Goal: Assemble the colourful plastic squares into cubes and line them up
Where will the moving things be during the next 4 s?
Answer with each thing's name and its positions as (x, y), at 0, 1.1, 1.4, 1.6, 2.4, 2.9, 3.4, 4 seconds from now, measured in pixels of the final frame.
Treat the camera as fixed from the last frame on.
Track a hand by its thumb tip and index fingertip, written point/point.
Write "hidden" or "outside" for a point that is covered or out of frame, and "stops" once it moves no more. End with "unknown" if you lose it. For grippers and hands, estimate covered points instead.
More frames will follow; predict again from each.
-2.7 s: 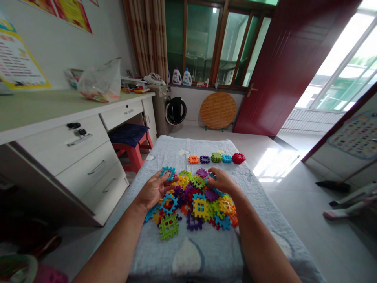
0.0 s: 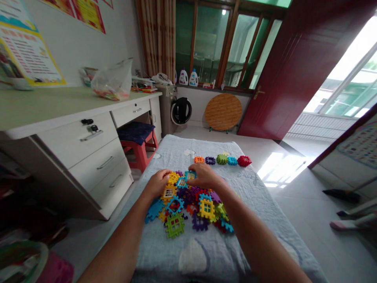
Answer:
light blue window square: (190, 176) (231, 180) (232, 179) (232, 180) (232, 158) stops
purple window square: (208, 174) (208, 174) (208, 174) (208, 174) (208, 174) (208, 174) (208, 174) (221, 170)
right hand: (188, 183)/(189, 175) (233, 185)/(231, 176) (231, 185)/(230, 175) (231, 187)/(230, 176) (234, 162)/(231, 156) (234, 163)/(232, 154) (215, 176)/(213, 174) (222, 177)/(218, 167)

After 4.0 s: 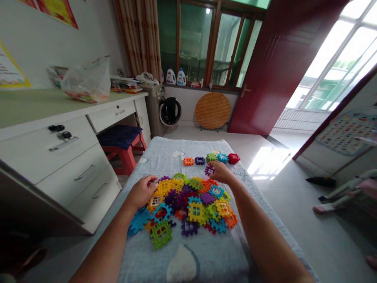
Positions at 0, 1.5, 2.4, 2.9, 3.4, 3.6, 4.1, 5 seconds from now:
light blue plastic square: (217, 191) (206, 182) (204, 178) (207, 175) stops
purple window square: (210, 170) hidden (221, 175) stops
lime green window square: hidden hidden hidden (199, 177) (199, 177) (199, 177) (204, 171) (233, 175)
right hand: (211, 176)/(208, 167) (209, 181)/(207, 176) (200, 184)/(196, 174) (204, 181)/(203, 165) (211, 179)/(207, 175) (207, 178)/(204, 172) (206, 176)/(201, 167) (233, 181)/(230, 171)

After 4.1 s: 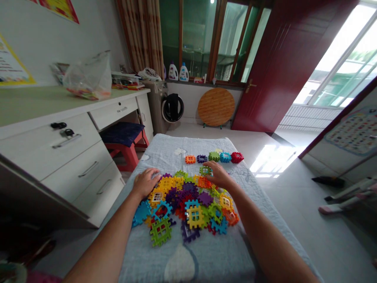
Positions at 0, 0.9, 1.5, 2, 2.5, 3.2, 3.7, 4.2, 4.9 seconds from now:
light blue plastic square: (211, 174) (211, 173) (211, 173) (211, 173) (214, 168) (231, 169) (227, 156) (226, 155) (224, 154)
lime green window square: (206, 171) (236, 175) (214, 153) stops
right hand: (208, 176)/(202, 166) (236, 181)/(233, 170) (218, 157)/(214, 148) (215, 161)/(212, 151) (217, 169)/(214, 169) (231, 174)/(231, 168) (231, 162)/(228, 151) unknown

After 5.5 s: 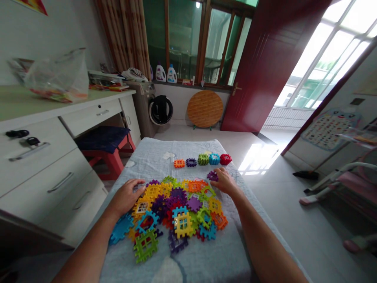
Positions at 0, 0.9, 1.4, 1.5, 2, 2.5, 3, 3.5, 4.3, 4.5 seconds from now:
purple window square: (212, 175) (209, 173) (202, 175) (202, 175) (194, 176) (184, 175) (167, 163) stops
orange plastic square: (194, 186) (194, 186) (194, 186) (194, 186) (194, 186) (194, 186) (194, 186) (194, 186) (210, 174) (213, 175)
left hand: (145, 186)/(145, 183) (146, 185)/(148, 183) (146, 186)/(147, 183) (146, 186)/(146, 182) (193, 184)/(190, 167) (186, 183)/(187, 172) (165, 170)/(168, 160) (167, 169)/(168, 160) (151, 189)/(148, 182) (148, 189)/(149, 184)
right hand: (211, 182)/(213, 174) (210, 180)/(209, 168) (205, 180)/(204, 169) (206, 179)/(204, 169) (199, 180)/(198, 170) (198, 180)/(197, 170) (211, 174)/(209, 171) (207, 177)/(205, 173) (213, 172)/(211, 168) (213, 176)/(213, 172)

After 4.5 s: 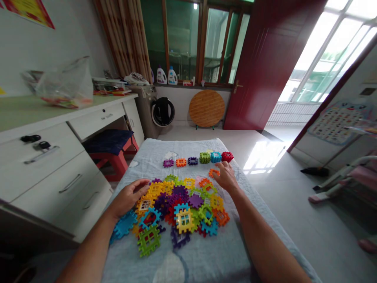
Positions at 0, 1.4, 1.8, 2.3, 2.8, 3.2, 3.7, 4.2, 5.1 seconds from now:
orange plastic square: (205, 183) (205, 183) (207, 182) (214, 173) (215, 172) (215, 172) (212, 167) (181, 159) (177, 161)
right hand: (214, 173)/(214, 169) (205, 184)/(205, 180) (207, 185)/(205, 178) (218, 171)/(217, 171) (214, 176)/(215, 168) (213, 177)/(214, 167) (210, 172)/(211, 161) (180, 165)/(179, 153) (174, 166)/(172, 152)

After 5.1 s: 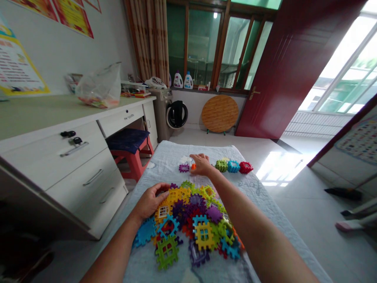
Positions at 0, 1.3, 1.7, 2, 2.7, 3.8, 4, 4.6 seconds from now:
yellow plastic square: hidden (236, 215) (237, 189) (231, 195) stops
yellow plastic square: hidden hidden hidden hidden (171, 195) (165, 184) (165, 182) (167, 181)
left hand: (170, 192)/(171, 187) (167, 190)/(166, 186) (166, 190)/(165, 187) (164, 189)/(163, 186) (173, 200)/(174, 187) (159, 187)/(161, 180) (163, 186)/(166, 178) (165, 188)/(167, 183)
right hand: (190, 172)/(189, 157) (238, 221)/(230, 207) (236, 192)/(235, 190) (229, 197)/(228, 195) (233, 189)/(232, 190) (233, 191)/(232, 191) stops

